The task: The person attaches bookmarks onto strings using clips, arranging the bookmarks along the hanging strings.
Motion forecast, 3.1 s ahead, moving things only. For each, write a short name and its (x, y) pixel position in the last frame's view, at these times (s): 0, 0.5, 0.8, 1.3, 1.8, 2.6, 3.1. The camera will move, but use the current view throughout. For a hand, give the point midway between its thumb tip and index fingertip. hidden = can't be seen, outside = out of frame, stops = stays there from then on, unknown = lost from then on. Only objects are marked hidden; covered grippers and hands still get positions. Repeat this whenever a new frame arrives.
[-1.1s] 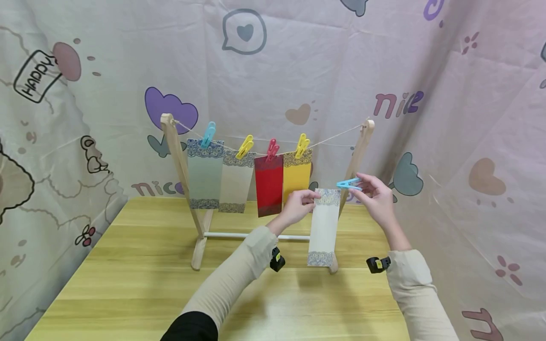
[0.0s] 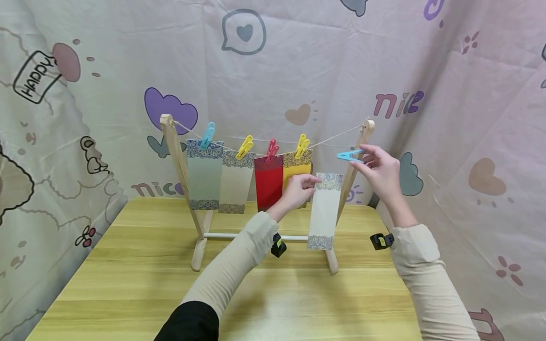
white bookmark with patterned ends: (325, 212) (326, 206) (328, 202) (331, 195) (330, 187) (328, 183) (332, 179)
light blue plastic clip: (349, 155) (347, 145) (348, 139) (348, 132) (344, 130) (338, 135) (335, 140)
left hand: (314, 186) (314, 179) (316, 175) (318, 168) (317, 164) (315, 162) (315, 158)
right hand: (353, 154) (351, 143) (352, 135) (350, 127) (348, 124) (338, 128) (337, 131)

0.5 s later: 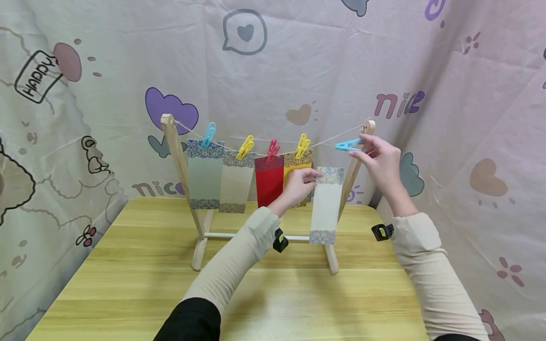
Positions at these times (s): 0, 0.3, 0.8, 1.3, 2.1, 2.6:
white bookmark with patterned ends: (327, 207) (329, 203) (332, 195) (331, 187) (329, 183) (332, 179)
light blue plastic clip: (348, 145) (349, 139) (349, 132) (345, 130) (339, 135) (335, 140)
left hand: (315, 180) (317, 176) (319, 168) (318, 164) (315, 162) (316, 159)
right hand: (352, 143) (353, 135) (351, 127) (348, 125) (339, 128) (337, 131)

